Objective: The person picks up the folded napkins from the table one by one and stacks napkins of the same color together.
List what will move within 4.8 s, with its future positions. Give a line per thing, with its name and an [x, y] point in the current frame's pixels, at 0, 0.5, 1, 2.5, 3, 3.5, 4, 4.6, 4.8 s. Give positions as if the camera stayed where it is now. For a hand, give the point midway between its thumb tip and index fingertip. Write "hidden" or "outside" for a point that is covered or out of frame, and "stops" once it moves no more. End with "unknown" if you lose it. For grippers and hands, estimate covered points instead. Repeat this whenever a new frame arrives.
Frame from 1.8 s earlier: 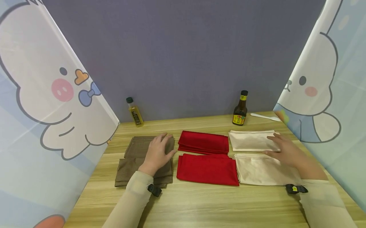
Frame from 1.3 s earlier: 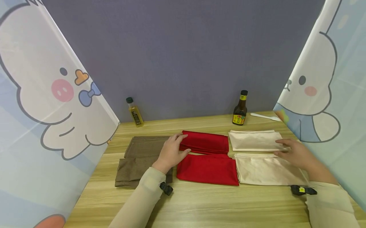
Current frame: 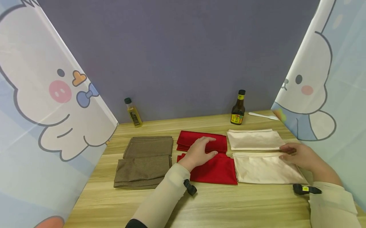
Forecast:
folded cream satin napkin: [265, 168] [265, 168] [265, 168] [267, 166] [266, 162] [265, 159] [265, 159] [264, 156] [263, 155]
left hand: [217, 148] [224, 151] [229, 154] [241, 159] [240, 155] [239, 153] [240, 150] [243, 156] [242, 153]
right hand: [283, 155] [284, 158] [282, 159] [283, 155] [286, 149] [285, 146] [286, 144] [289, 143] [291, 144]

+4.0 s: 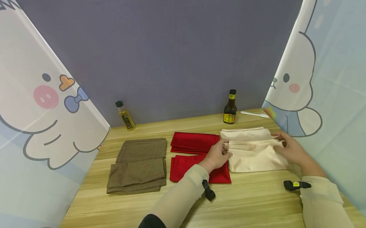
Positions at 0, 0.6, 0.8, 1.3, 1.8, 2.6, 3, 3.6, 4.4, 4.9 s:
folded cream satin napkin: [257, 156] [256, 154] [256, 152] [255, 151] [255, 150] [253, 145] [251, 141] [250, 138] stops
right hand: [277, 141] [279, 140] [281, 141] [283, 144] [279, 142] [275, 137] [274, 134] stops

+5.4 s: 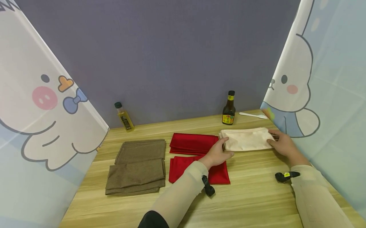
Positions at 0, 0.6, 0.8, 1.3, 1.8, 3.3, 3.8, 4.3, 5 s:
left hand: [234, 147] [232, 145] [231, 144] [223, 143] [218, 147] [190, 157] [179, 160] [176, 161] [176, 165]
right hand: [272, 136] [272, 132] [271, 131] [262, 130] [248, 134] [226, 147] [223, 152] [222, 156] [222, 161]

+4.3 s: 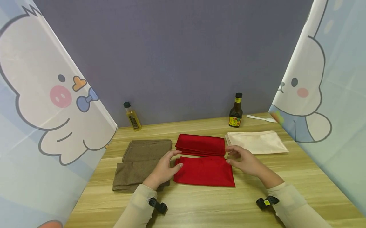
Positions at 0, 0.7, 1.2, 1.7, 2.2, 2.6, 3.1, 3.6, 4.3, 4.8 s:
folded red napkin: [204, 172] [204, 171] [206, 174] [208, 177] [209, 178] [209, 178] [209, 178] [208, 176] [207, 170] [206, 168]
left hand: [181, 161] [180, 165] [182, 168] [184, 171] [184, 173] [184, 173] [185, 174] [185, 170] [184, 163] [183, 162]
right hand: [227, 158] [227, 163] [227, 166] [227, 169] [228, 173] [228, 175] [229, 176] [229, 173] [227, 167] [227, 160]

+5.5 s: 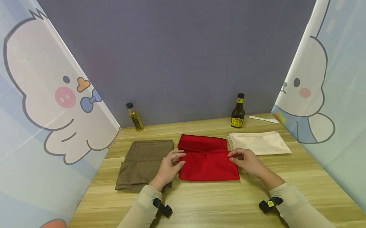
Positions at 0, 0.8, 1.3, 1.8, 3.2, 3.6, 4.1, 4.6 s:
folded red napkin: [208, 166] [208, 163] [206, 156] [205, 150] [202, 139] [200, 140] [202, 142] [202, 144]
left hand: [185, 161] [185, 159] [182, 153] [181, 148] [178, 135] [178, 136] [179, 138] [179, 141]
right hand: [231, 162] [229, 158] [228, 151] [227, 145] [222, 133] [221, 134] [222, 136] [222, 139]

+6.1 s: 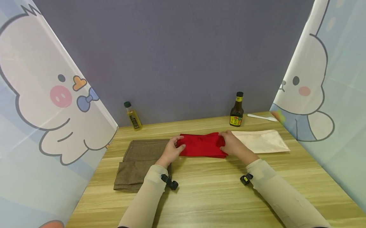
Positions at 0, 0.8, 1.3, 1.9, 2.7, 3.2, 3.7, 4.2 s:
left hand: [184, 142] [182, 141] [180, 139] [168, 140] [143, 148] [129, 154] [117, 157] [117, 161]
right hand: [221, 143] [219, 144] [219, 144] [213, 142] [199, 145] [193, 147] [185, 149] [177, 154]

